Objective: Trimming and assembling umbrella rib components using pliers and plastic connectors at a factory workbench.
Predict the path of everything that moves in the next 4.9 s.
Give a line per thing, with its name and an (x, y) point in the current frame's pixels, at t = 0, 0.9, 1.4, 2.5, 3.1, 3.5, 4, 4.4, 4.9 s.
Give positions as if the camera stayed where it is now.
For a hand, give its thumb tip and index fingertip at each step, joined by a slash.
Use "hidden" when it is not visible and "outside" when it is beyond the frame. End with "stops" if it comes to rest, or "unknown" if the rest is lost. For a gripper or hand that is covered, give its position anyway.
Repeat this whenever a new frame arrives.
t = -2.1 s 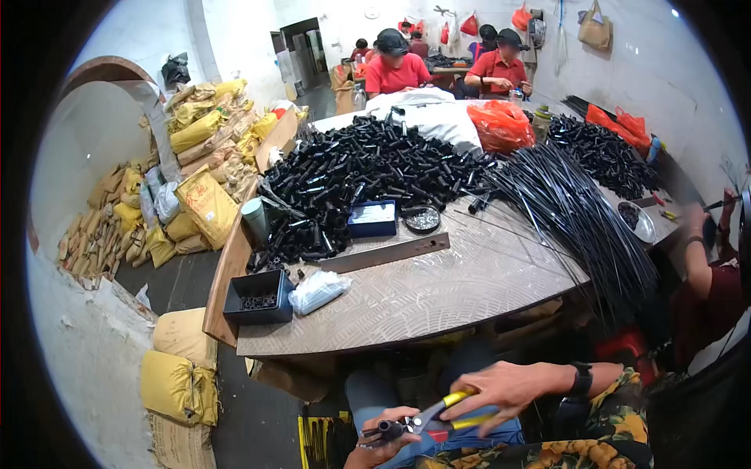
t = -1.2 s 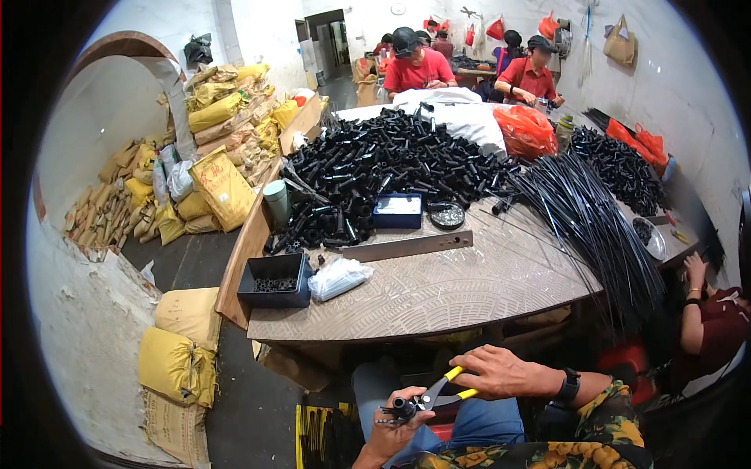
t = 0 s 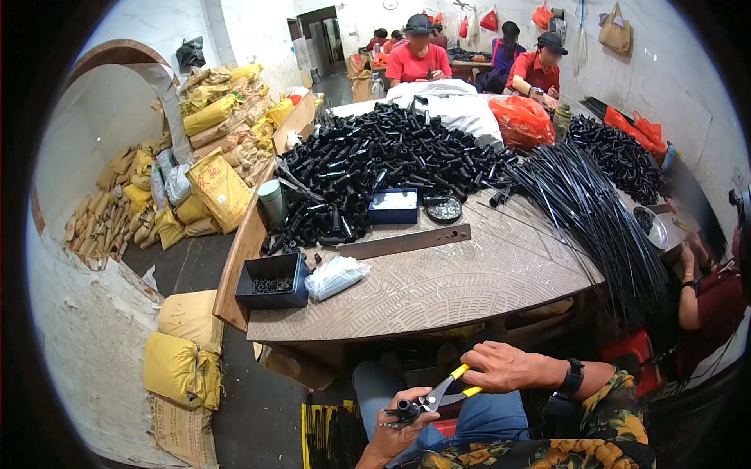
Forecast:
yellow-handled end-cutting pliers: (453, 388) (446, 393) (447, 404) (463, 414) (414, 392) (413, 377) (431, 384) (400, 379) (411, 381)
bundle of black umbrella ribs with runner: (407, 412) (393, 408) (390, 407) (380, 405) (392, 419) hidden hidden hidden (386, 402)
left hand: (438, 415)/(426, 392) (416, 401)/(394, 369) (410, 402)/(390, 371) (401, 400)/(380, 365) (423, 414)/(402, 370) (433, 400)/(427, 382) (550, 431)/(557, 431) (510, 453)/(512, 460) (419, 403)/(416, 400)
right hand: (472, 384)/(468, 375) (465, 406)/(450, 392) (465, 410)/(455, 402) (479, 420)/(472, 413) (419, 420)/(416, 407) (419, 413)/(416, 402) (420, 409)/(418, 398) (401, 414)/(401, 405) (411, 414)/(411, 407)

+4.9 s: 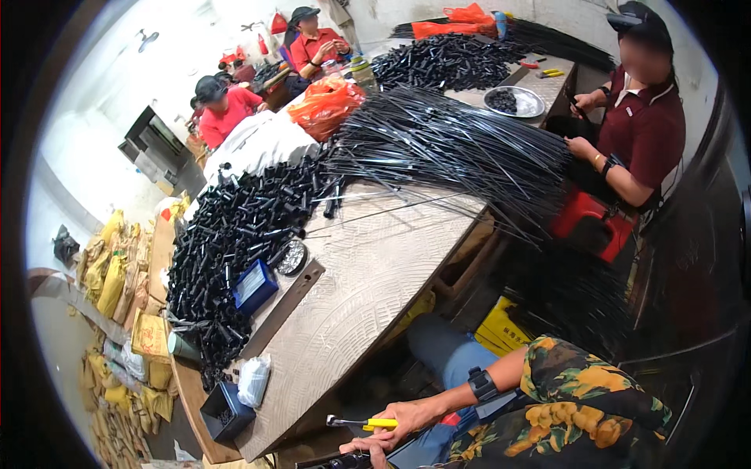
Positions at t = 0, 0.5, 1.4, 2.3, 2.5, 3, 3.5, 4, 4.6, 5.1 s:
yellow-handled end-cutting pliers: (367, 423) (367, 413) (370, 420) (416, 439) (392, 448) (380, 424) (390, 442) (374, 430) (379, 438) (376, 436)
bundle of black umbrella ribs with runner: (346, 462) outside (345, 468) outside outside outside (330, 465) (327, 465) outside outside
left hand: (375, 446)/(370, 445) (349, 454)/(340, 452) (364, 446)/(350, 448) outside/(368, 444) outside/(373, 444) (360, 465)/(349, 439) outside/(350, 434) outside/(342, 446) outside/(342, 449) outside/(344, 455)
right hand: (388, 449)/(385, 442) (393, 420)/(372, 417) (376, 409)/(346, 407) (445, 435)/(416, 433) (426, 443)/(387, 435) (401, 411)/(380, 412) (403, 440)/(425, 444) (395, 436)/(379, 428) (402, 434)/(359, 430) (399, 428)/(364, 422)

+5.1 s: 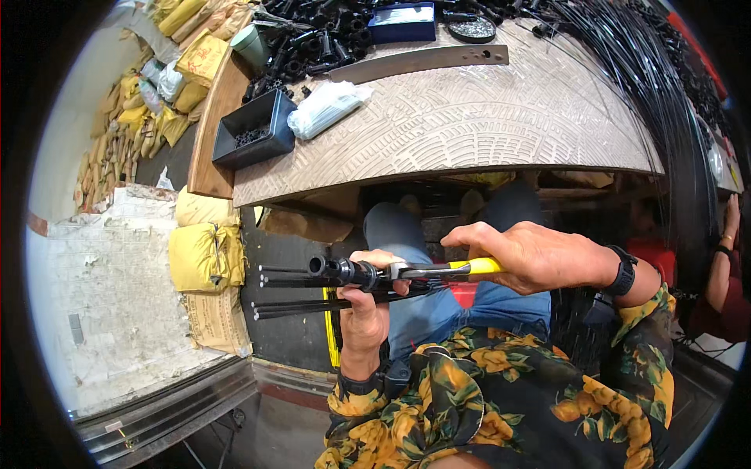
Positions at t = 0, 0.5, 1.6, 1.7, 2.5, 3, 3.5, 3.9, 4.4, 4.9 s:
yellow-handled end-cutting pliers: (453, 269) (457, 276) (469, 18) (470, 13) (478, 240) (475, 213) (464, 236) (496, 240) (481, 237) (466, 256)
bundle of black umbrella ribs with runner: (352, 285) (356, 298) (345, 257) (343, 258) (401, 286) (399, 299) (393, 296) (356, 280) (371, 279) (363, 288)
left hand: (347, 298)/(390, 265) (363, 313)/(397, 272) (334, 255)/(371, 235) (325, 259)/(368, 235) (417, 292)/(442, 258) (418, 310)/(435, 258) (418, 305)/(425, 257) (352, 287)/(402, 254) (375, 287)/(408, 250) (369, 302)/(398, 246)
right hand: (483, 278)/(459, 242) (489, 294)/(459, 261) (478, 29)/(482, 26) (480, 26)/(484, 23) (453, 272)/(448, 259) (450, 288)/(449, 272) (444, 285)/(440, 269) (505, 241)/(487, 227) (499, 227)/(482, 195) (487, 258)/(482, 242)

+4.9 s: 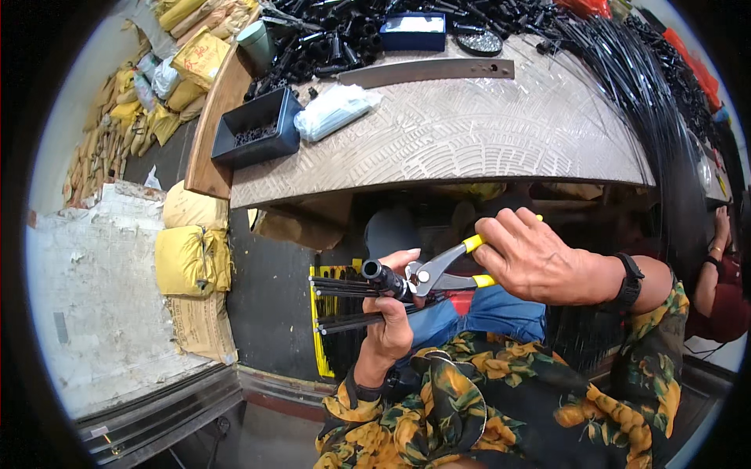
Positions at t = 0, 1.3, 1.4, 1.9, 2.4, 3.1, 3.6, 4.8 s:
yellow-handled end-cutting pliers: (467, 264) (475, 127) stops
bundle of black umbrella ribs with runner: (375, 293) (326, 294) (342, 283) (438, 239) (447, 233) (417, 262) (415, 204) (528, 172)
small black plastic notch cap: hidden hidden hidden hidden hidden hidden (403, 164) (535, 147)
left hand: (386, 307)/(408, 252) (306, 318)/(317, 276) (235, 306)/(259, 270) (451, 276)/(423, 219) (449, 231)/(437, 216) (432, 277)/(431, 244) (437, 219)/(415, 185) (539, 186)/(529, 164)
right hand: (495, 264)/(490, 248) (464, 251)/(464, 229) (466, 329)/(450, 309) (439, 273)/(438, 269) (462, 238)/(458, 222) (319, 99)/(317, 94) (409, 142)/(390, 142) (551, 153)/(539, 140)

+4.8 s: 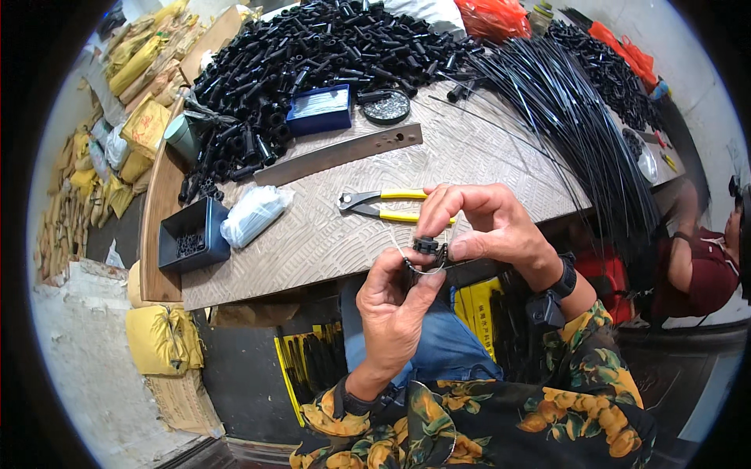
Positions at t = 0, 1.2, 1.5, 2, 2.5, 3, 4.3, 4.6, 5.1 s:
bundle of black umbrella ribs with runner: (425, 267) (401, 297) (398, 294) (388, 323) (358, 348) (354, 380) (316, 373) (322, 390) (328, 392)
small black plastic notch cap: (426, 246) (399, 261) (394, 263) (375, 296) (329, 333) (346, 381) hidden (317, 385) (322, 388)
left hand: (439, 278)/(425, 261) (400, 289)/(387, 262) (397, 284)/(382, 256) (372, 314)/(359, 283) (330, 343)/(321, 324) (348, 389)/(340, 372) (309, 382)/(298, 353) (336, 390)/(313, 372) (354, 412)/(343, 374)
right hand: (443, 249)/(431, 236) (416, 270)/(408, 251) (412, 273)/(406, 257) (392, 312)/(390, 292) (349, 356)/(353, 333) (368, 393)/(365, 376) (343, 362)/(327, 358) (340, 371)/(327, 366) (386, 316)/(368, 311)

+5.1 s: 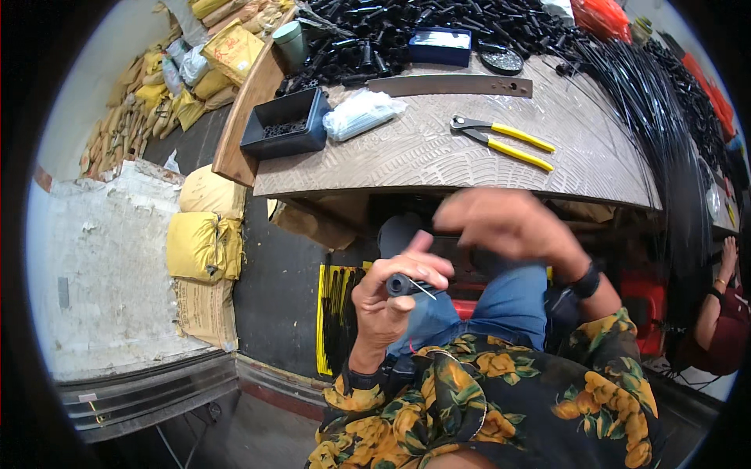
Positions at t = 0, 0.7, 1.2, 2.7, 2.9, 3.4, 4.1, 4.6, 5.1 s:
yellow-handled end-cutting pliers: (500, 140) (483, 218) (499, 213) (514, 311) (500, 287) (491, 275) (525, 86) (488, 46) (491, 160)
bundle of black umbrella ribs with runner: (402, 291) (414, 283) (414, 259) (442, 315) (431, 304) (426, 296) (405, 266) (403, 251) (439, 233)
small black plastic notch cap: (398, 285) (410, 275) (405, 254) (439, 310) (428, 299) (423, 290) (388, 263) (389, 249) (436, 228)
left hand: (427, 317)/(423, 277) (410, 289)/(429, 280) (399, 266)/(421, 253) (462, 338)/(474, 284) (457, 337)/(462, 274) (460, 318)/(451, 265) (370, 273)/(404, 244) (376, 251)/(411, 236) (417, 229)/(453, 226)
right hand: (473, 235)/(460, 222) (482, 237)/(473, 236) (511, 192)/(488, 169) (538, 325)/(518, 314) (525, 310)/(506, 259) (519, 284)/(499, 265) (502, 130)/(500, 125) (507, 66)/(510, 64) (465, 212)/(464, 202)

